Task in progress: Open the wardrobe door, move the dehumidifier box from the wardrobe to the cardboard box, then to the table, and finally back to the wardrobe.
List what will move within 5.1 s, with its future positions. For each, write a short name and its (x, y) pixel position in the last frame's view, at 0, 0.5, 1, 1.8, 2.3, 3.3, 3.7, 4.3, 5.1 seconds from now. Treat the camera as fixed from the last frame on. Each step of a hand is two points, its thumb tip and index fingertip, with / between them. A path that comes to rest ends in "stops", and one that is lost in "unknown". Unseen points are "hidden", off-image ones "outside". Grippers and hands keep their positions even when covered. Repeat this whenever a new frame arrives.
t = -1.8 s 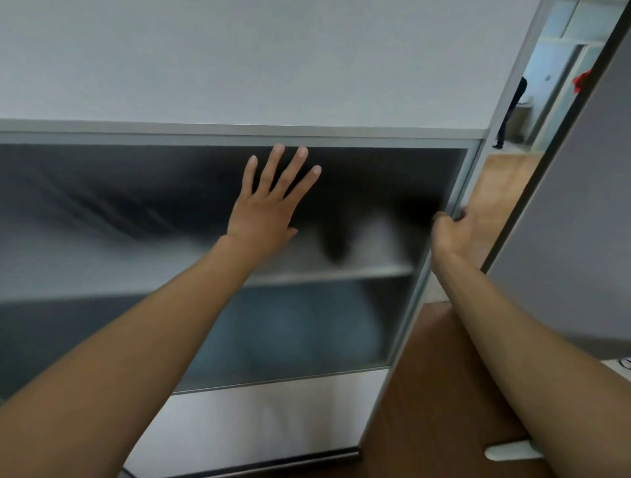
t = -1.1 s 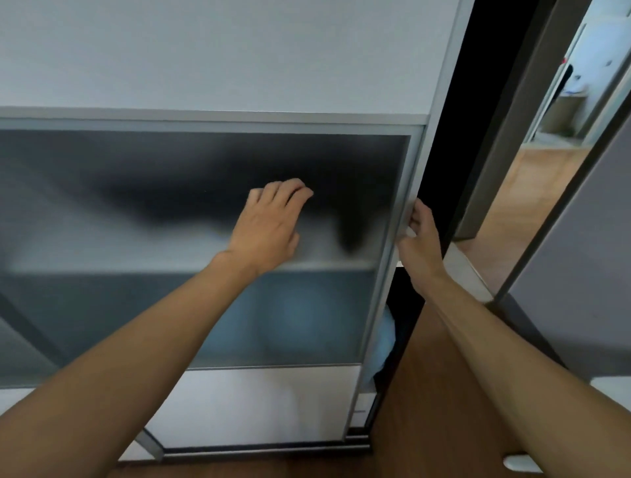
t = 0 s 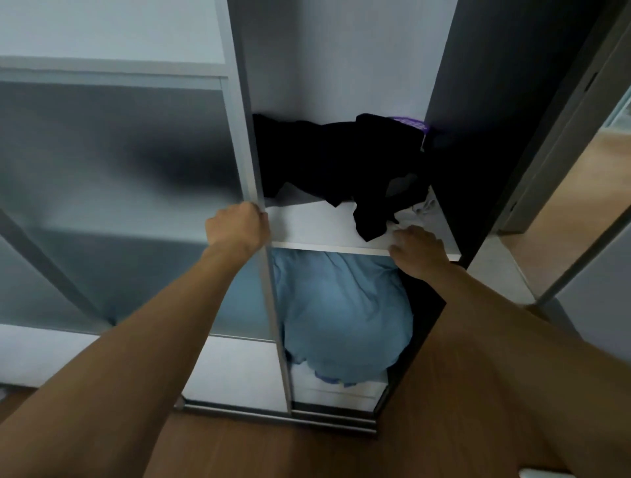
sliding wardrobe door with frosted glass: (99, 192) (62, 199) (101, 195) stops
dehumidifier box with purple lid: (411, 128) (411, 128) (411, 128) (411, 128) (403, 132) (409, 97) (393, 105) (352, 221) outside
left hand: (259, 212)/(250, 219) (236, 253)/(224, 242) (315, 230)/(316, 229) (382, 130)/(379, 132) (386, 124)/(379, 127) (393, 66)/(400, 80) (381, 68)/(385, 83) (330, 207)/(331, 210) outside
right hand: (394, 247)/(399, 245) (391, 247)/(396, 234) (404, 247)/(399, 240) (399, 145)/(395, 141) (411, 137)/(409, 141) (423, 72)/(429, 79) (429, 81)/(410, 95) (380, 199)/(366, 207) outside

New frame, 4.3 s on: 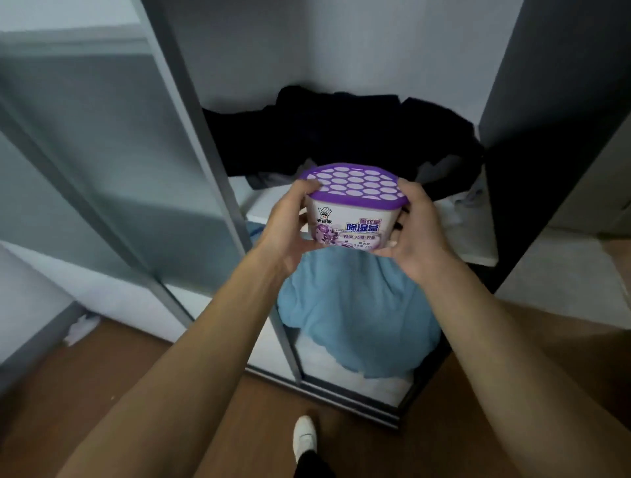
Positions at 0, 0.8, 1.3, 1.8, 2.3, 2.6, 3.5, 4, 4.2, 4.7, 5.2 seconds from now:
dehumidifier box with purple lid: (353, 207) outside outside outside outside outside outside outside outside outside outside
left hand: (321, 189)/(328, 192) outside outside outside outside outside outside outside outside outside outside
right hand: (391, 184)/(375, 192) outside outside outside outside outside outside outside outside outside outside

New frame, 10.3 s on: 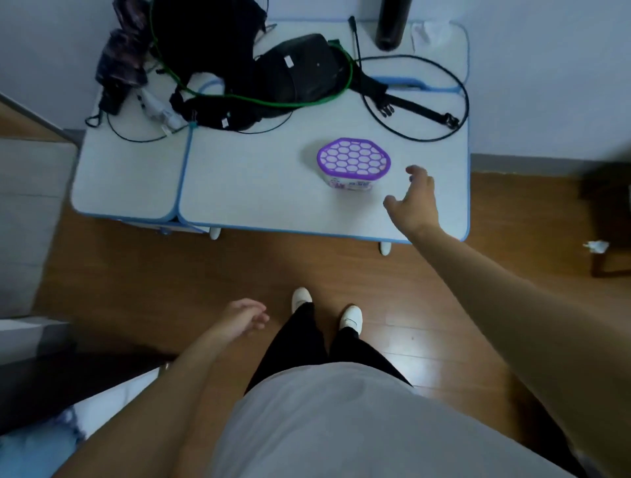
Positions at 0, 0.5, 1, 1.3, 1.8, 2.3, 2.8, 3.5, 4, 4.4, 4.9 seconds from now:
dehumidifier box with purple lid: (353, 164) (338, 166) (310, 160) (287, 137) (265, 156) (119, 344) outside outside hidden hidden hidden
left hand: (258, 312)/(266, 313) (297, 158)/(301, 165) (287, 147)/(292, 158) (255, 127)/(265, 136) (231, 158)/(235, 163) (40, 411)/(67, 393) outside unknown
right hand: (388, 199)/(407, 172) (344, 196)/(360, 156) (308, 182)/(332, 149) (291, 161)/(304, 114) (288, 182)/(270, 114) (158, 373)/(85, 298) outside outside unknown

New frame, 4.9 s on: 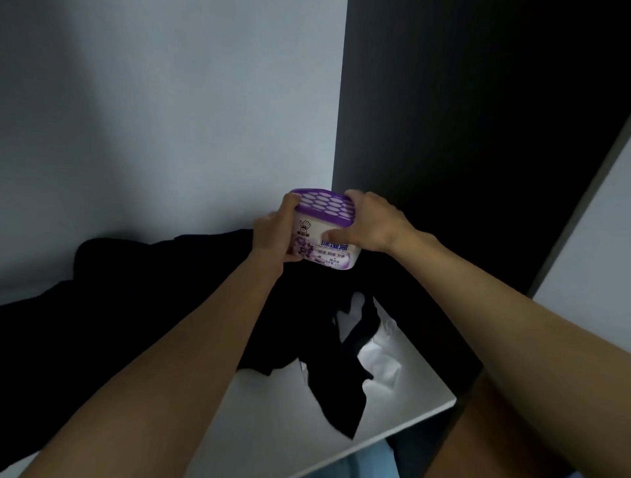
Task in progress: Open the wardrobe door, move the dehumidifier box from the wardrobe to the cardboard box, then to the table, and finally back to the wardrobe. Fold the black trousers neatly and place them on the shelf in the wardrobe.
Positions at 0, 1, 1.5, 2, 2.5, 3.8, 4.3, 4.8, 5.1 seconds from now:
dehumidifier box with purple lid: (326, 228) (310, 222) (309, 230) (308, 227) (314, 226) stops
left hand: (298, 196)/(303, 215) (303, 254)/(303, 262) (298, 250)/(301, 233) (278, 233)/(279, 222) (255, 259)/(254, 241) outside outside outside outside
right hand: (319, 240)/(336, 207) (307, 232)/(316, 201) (307, 237)/(315, 208) (312, 236)/(316, 204) (303, 244)/(295, 227) (229, 468)/(228, 431) (210, 471)/(225, 440) (92, 459)/(106, 416) (2, 387)/(8, 351)

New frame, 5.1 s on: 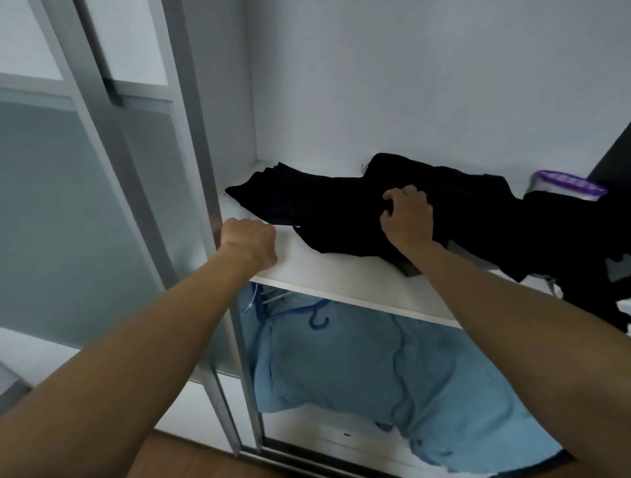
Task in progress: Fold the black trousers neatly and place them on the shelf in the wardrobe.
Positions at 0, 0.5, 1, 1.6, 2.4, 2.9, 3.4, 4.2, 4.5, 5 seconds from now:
sliding wardrobe door with frosted glass: (166, 202) (181, 221) stops
black trousers: (355, 215) (354, 221) (380, 235) (381, 261) (411, 379) (373, 436) (321, 428) (393, 463) (404, 457) (322, 423)
left hand: (265, 247)/(259, 247) (293, 200)/(295, 228) (302, 208)/(299, 206) (319, 244)/(310, 234) outside/(446, 465) outside outside outside outside outside
right hand: (386, 212)/(387, 195) (374, 180)/(368, 181) (324, 260)/(345, 270) (391, 207)/(386, 214) outside/(504, 465) outside outside outside outside outside

